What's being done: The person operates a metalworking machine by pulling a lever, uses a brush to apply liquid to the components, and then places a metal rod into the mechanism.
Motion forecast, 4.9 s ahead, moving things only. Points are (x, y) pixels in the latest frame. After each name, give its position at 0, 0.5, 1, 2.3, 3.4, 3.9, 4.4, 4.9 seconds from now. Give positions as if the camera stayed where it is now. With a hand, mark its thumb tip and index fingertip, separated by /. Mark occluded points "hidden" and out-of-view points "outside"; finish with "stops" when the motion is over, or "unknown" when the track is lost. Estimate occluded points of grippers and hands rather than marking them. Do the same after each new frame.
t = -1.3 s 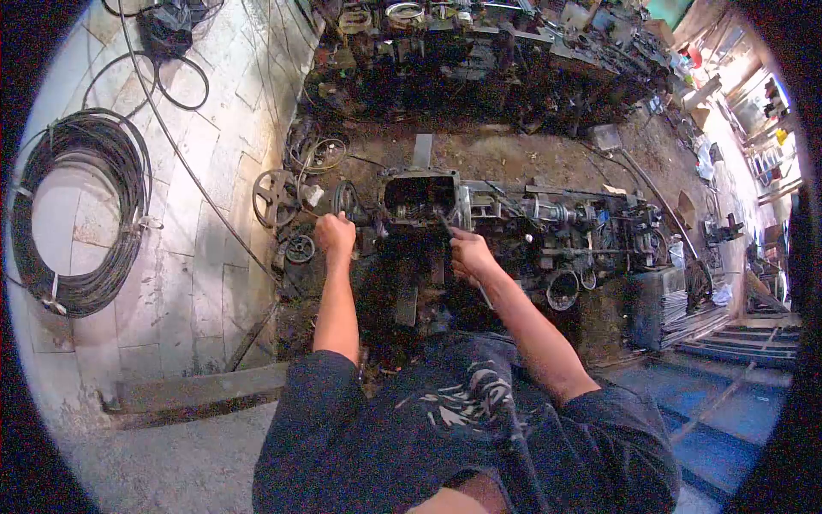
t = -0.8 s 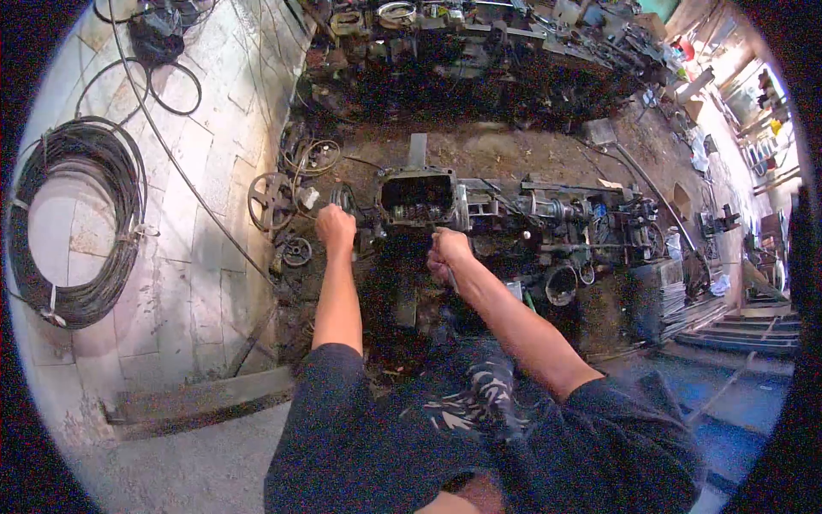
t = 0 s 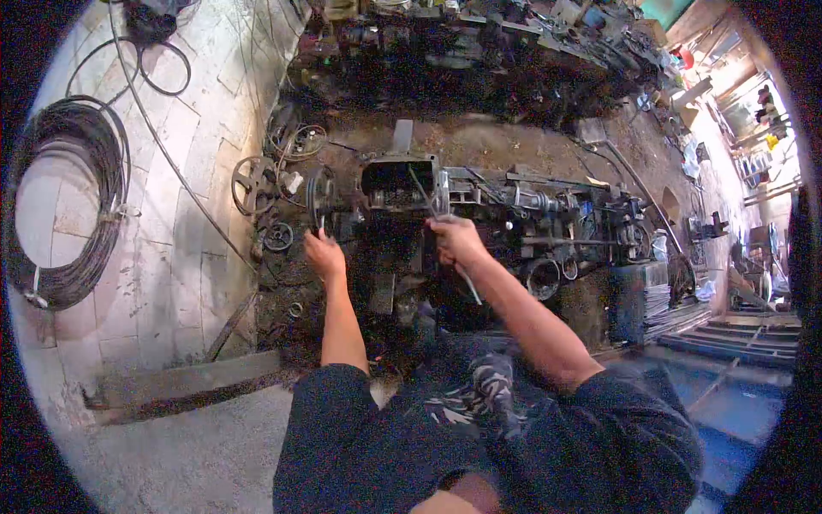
thin dark metal rod: (443, 231) (597, 289) (621, 273) hidden hidden hidden hidden hidden
long silver lever bar: (650, 195) (650, 195) (650, 195) (637, 191) (631, 192) stops
left hand: (321, 231)/(308, 233) (435, 309)/(432, 311) (524, 301)/(524, 307) (533, 274)/(521, 279) stops
right hand: (431, 227)/(429, 225) (602, 321)/(601, 330) (621, 280)/(620, 283) (669, 236)/(670, 245) (659, 235)/(659, 240) stops

